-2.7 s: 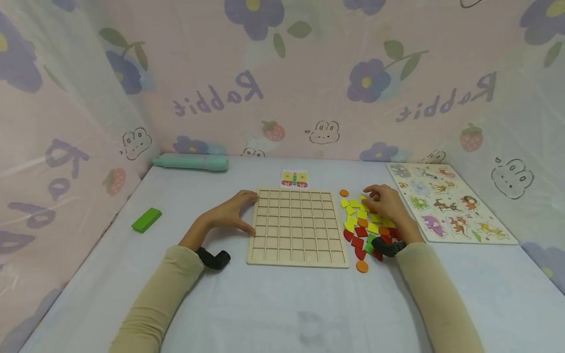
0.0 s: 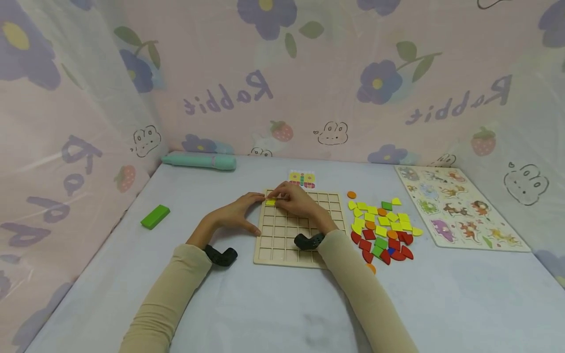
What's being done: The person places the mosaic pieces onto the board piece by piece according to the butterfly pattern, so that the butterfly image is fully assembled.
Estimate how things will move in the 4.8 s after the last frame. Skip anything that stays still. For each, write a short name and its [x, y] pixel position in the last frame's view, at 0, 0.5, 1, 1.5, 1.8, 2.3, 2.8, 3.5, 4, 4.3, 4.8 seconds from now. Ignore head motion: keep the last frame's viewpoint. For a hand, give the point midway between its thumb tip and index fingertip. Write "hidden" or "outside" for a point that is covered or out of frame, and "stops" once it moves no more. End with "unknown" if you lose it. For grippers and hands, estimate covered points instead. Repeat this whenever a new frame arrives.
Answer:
yellow square tile: [363, 206] [363, 206] [363, 206] [362, 205] [354, 200] [297, 199] [282, 202] stops
right hand: [275, 200] [327, 197] [364, 202] [364, 206] [356, 202] [298, 200] [284, 203] [288, 202] [336, 198] [351, 201] [351, 204]

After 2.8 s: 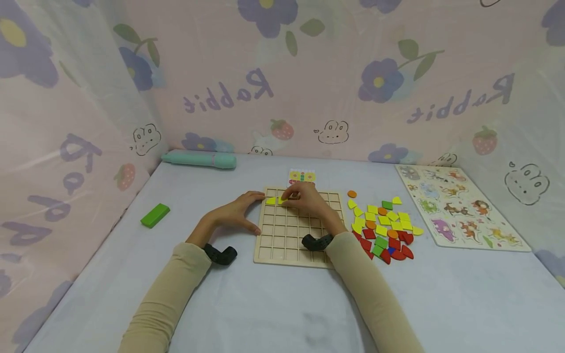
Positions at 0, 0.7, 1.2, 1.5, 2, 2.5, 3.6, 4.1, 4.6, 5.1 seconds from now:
yellow quarter-circle tile: [352, 205] [352, 205] [352, 205] [352, 205] [351, 203] [352, 203] [293, 201] stops
right hand: [284, 202] [289, 201] [337, 197] [351, 200] [351, 203] [353, 202] [293, 202] [292, 203] [321, 194] [355, 193]

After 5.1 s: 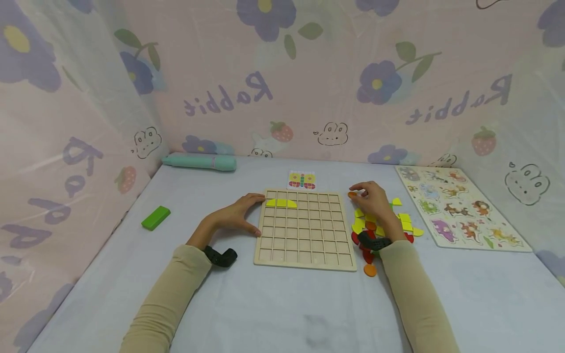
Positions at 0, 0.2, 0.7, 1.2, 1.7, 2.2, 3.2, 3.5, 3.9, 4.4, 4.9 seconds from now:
orange round tile: [352, 195] [352, 195] [350, 196] [311, 198] [303, 204] stops
yellow quarter-circle tile: [359, 213] [359, 213] [359, 213] [359, 213] [359, 213] [359, 213] [359, 213] [359, 213] [357, 211] [322, 204] [314, 205]
right hand: [355, 194] [355, 196] [351, 196] [312, 200] [304, 206] [320, 201] [376, 209] [363, 213] [360, 212] [325, 205] [317, 206]

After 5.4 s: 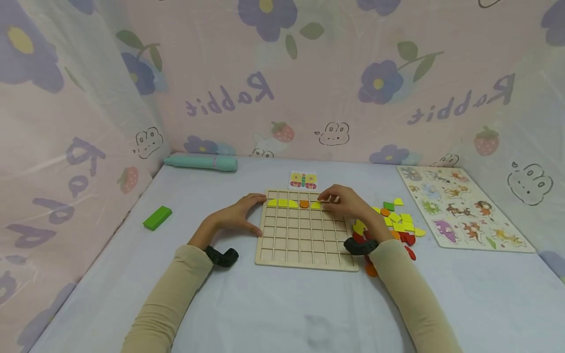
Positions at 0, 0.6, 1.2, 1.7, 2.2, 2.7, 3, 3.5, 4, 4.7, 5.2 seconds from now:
yellow square tile: [376, 210] [375, 210] [375, 210] [356, 204] [328, 207] stops
yellow quarter-circle tile: [398, 202] [398, 202] [398, 202] [398, 202] [398, 202] [398, 202] [398, 202] [398, 202] [398, 202] [398, 202] [368, 196]
right hand: [324, 204] [372, 207] [377, 211] [359, 206] [331, 207] [329, 208] [329, 207] [365, 200] [400, 201] [400, 203] [370, 197]

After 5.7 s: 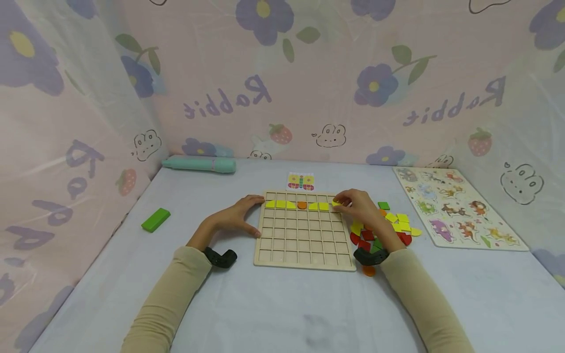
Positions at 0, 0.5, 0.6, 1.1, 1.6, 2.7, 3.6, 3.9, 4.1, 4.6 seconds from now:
yellow square tile: hidden hidden hidden hidden hidden [365, 218] [309, 208] [278, 211] [272, 212] [269, 211]
right hand: [337, 206] [334, 209] [334, 209] [336, 209] [336, 209] [369, 218] [312, 211] [281, 214] [275, 214] [271, 215]

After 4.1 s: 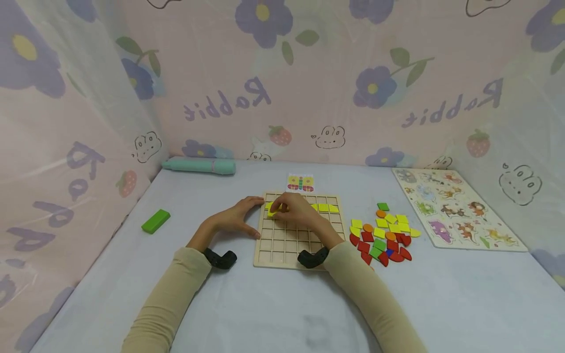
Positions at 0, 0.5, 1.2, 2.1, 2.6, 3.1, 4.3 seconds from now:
orange round tile: [380, 214] [380, 214] [380, 214] [380, 214] [380, 214] [380, 211] [285, 210]
right hand: [274, 215] [271, 216] [281, 213] [351, 206] [378, 206] [380, 214] [284, 213]

